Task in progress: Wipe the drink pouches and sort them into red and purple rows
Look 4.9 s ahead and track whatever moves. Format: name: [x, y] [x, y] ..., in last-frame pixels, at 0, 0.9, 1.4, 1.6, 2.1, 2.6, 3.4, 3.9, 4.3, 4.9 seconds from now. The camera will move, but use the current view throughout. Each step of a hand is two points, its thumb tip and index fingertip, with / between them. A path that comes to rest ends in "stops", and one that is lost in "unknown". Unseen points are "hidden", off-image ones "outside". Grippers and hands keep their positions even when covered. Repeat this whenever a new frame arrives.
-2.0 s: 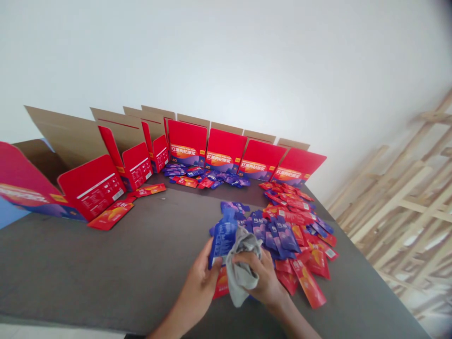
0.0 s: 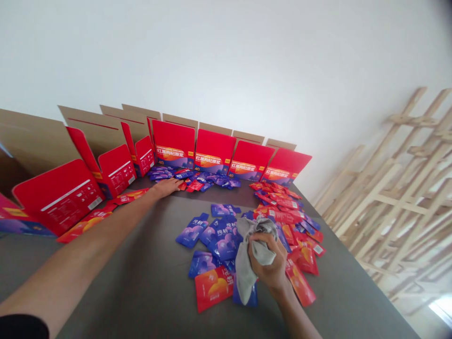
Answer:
gray cloth: [253, 254] [235, 269] [237, 276] [233, 278] [228, 276] [223, 288] [243, 274] [220, 284] [239, 274] [238, 269]
red drink pouch: [179, 186] [199, 250] [210, 262] [206, 262] [213, 256] [234, 249] [212, 261] [218, 241] [211, 271] [177, 242]
left hand: [184, 191]/[184, 185] [198, 255]/[209, 254] [213, 255]/[223, 241] [212, 252]/[217, 226] [207, 258]/[219, 248] [206, 261]/[221, 259] [219, 264]/[207, 233] [208, 253]/[212, 241] [210, 254]/[215, 248] [172, 266]/[187, 248]
right hand: [252, 244]/[250, 241] [231, 263]/[229, 263] [230, 264]/[231, 264] [226, 269]/[225, 268] [224, 266]/[218, 265] [214, 299]/[207, 293] [241, 260]/[239, 262] [226, 280]/[211, 275] [241, 254]/[239, 253] [243, 255]/[240, 259]

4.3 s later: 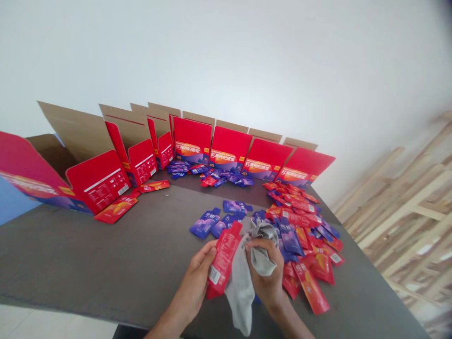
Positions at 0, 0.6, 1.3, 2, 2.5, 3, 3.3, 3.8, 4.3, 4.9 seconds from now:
gray cloth: [249, 268] [248, 263] [241, 264] [226, 234] [214, 233] [224, 219] [214, 228] [212, 235] [238, 214] [241, 211]
red drink pouch: [224, 257] [192, 230] [185, 243] stops
red drink pouch: [117, 208] [117, 208] [125, 207] [206, 205] [205, 204] [202, 220] [197, 205] [203, 193] [177, 231] [170, 238]
left hand: [221, 246]/[226, 241] [185, 253]/[199, 239] [129, 218]/[118, 212] [201, 216]/[214, 209] [203, 227]/[211, 216] [214, 217]/[216, 206] [211, 215]/[201, 193] [205, 209]/[216, 206] [186, 239]/[189, 222] [154, 190]/[155, 183]
right hand: [251, 250]/[249, 249] [253, 250]/[251, 254] [243, 254]/[240, 253] [226, 219]/[226, 214] [211, 222]/[206, 215] [224, 206]/[223, 202] [211, 220]/[206, 213] [208, 224]/[202, 218] [239, 194]/[240, 187] [242, 193]/[242, 189]

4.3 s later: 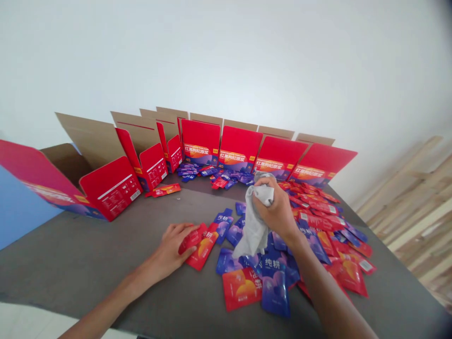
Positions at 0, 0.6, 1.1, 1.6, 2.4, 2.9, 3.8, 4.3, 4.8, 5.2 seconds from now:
gray cloth: [254, 218] [258, 215] [255, 218] [234, 229] [239, 229] [243, 222] [242, 229] [255, 217] [258, 217] [260, 216]
red drink pouch: [192, 239] [184, 247] stops
red drink pouch: [166, 190] [166, 190] [179, 187] [218, 217] [225, 225] [219, 220] [222, 230] [181, 235] [176, 232] [176, 232]
left hand: [199, 245]/[201, 227] [165, 194]/[165, 186] [179, 187]/[173, 189] [221, 194]/[230, 195] [219, 200]/[225, 196] [221, 207]/[227, 205] [220, 207]/[226, 206] [194, 218]/[189, 220] [216, 193]/[219, 186] [225, 187]/[223, 187]
right hand: [254, 197]/[255, 190] [258, 196]/[257, 191] [253, 200]/[253, 193] [229, 219]/[223, 212] [239, 210]/[231, 203] [242, 205]/[241, 201] [243, 208]/[236, 201] [258, 197]/[254, 190] stops

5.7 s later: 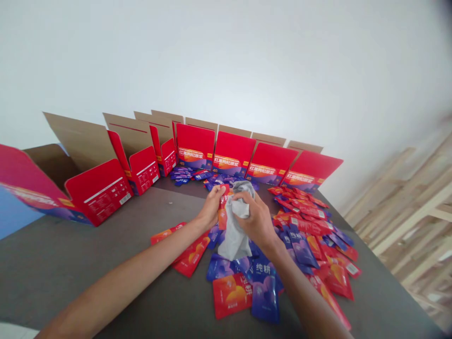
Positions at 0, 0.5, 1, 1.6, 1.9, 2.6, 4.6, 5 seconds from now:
gray cloth: [237, 222] [236, 238] [248, 221] [231, 243] [235, 234] [242, 225] [221, 245] [239, 224]
red drink pouch: [223, 209] [228, 189] [233, 209] [218, 196] [206, 205] [189, 218] stops
purple drink pouch: hidden hidden hidden hidden hidden hidden [219, 201] [213, 214]
left hand: [229, 187]/[224, 192] [232, 182]/[234, 182] [235, 184]/[238, 187] [221, 177]/[220, 193] unknown
right hand: [237, 208]/[231, 202] [230, 217]/[225, 213] [253, 198]/[251, 192] [224, 225]/[219, 220] [232, 211]/[228, 206] [244, 202]/[242, 198] [217, 229]/[211, 223] [240, 206]/[238, 201]

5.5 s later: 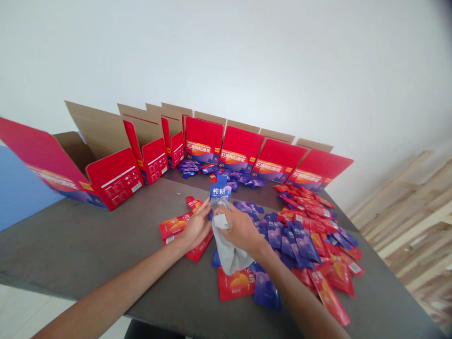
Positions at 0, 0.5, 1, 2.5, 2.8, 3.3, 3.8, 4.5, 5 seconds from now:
gray cloth: [226, 238] [254, 215] [265, 210] [239, 221] [248, 218] [239, 214] [231, 230] [265, 217] [272, 217]
purple drink pouch: [220, 196] [217, 223] [213, 237] stops
purple drink pouch: hidden hidden [232, 186] [225, 209] [229, 214] [225, 219] [223, 199] [223, 230] [223, 230]
left hand: [216, 204]/[220, 195] [222, 218]/[224, 209] [228, 202]/[233, 194] [224, 205]/[232, 196] [229, 206]/[238, 208] [224, 205]/[227, 203] [222, 202]/[224, 199] [226, 226]/[228, 214] [236, 181]/[234, 174]
right hand: [221, 223]/[215, 218] [256, 194]/[254, 190] [271, 188]/[269, 183] [239, 203]/[235, 199] [247, 198]/[245, 194] [232, 211]/[228, 206] [226, 219]/[220, 215] [265, 194]/[263, 190] [272, 191]/[271, 189]

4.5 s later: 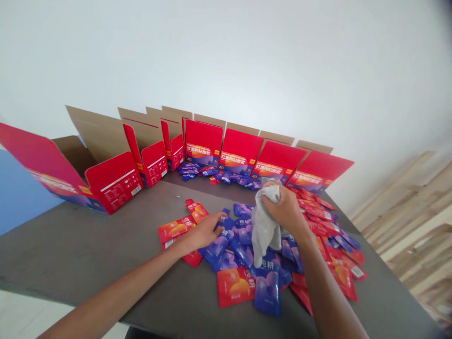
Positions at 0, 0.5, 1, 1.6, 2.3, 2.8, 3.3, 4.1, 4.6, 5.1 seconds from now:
gray cloth: [266, 220] [272, 220] [269, 215] [237, 220] [240, 219] [231, 228] [232, 236] [256, 207] [267, 204] [272, 201]
purple drink pouch: hidden [224, 175] [224, 176] [251, 192] [222, 218] [222, 211] [217, 219] [177, 223] [168, 227] [168, 227]
left hand: [226, 229]/[228, 216] [236, 183]/[234, 176] [229, 176]/[227, 175] [233, 198]/[242, 196] [235, 212]/[239, 211] [218, 208]/[227, 201] [231, 212]/[235, 204] [176, 233]/[172, 218] [193, 191]/[190, 189] [191, 178]/[190, 174]
right hand: [265, 197]/[263, 192] [272, 194]/[271, 191] [271, 193]/[269, 189] [230, 207]/[228, 205] [245, 197]/[246, 195] [231, 210]/[229, 204] [232, 212]/[230, 206] [260, 190]/[262, 189] [271, 185]/[273, 186] [275, 185]/[277, 186]

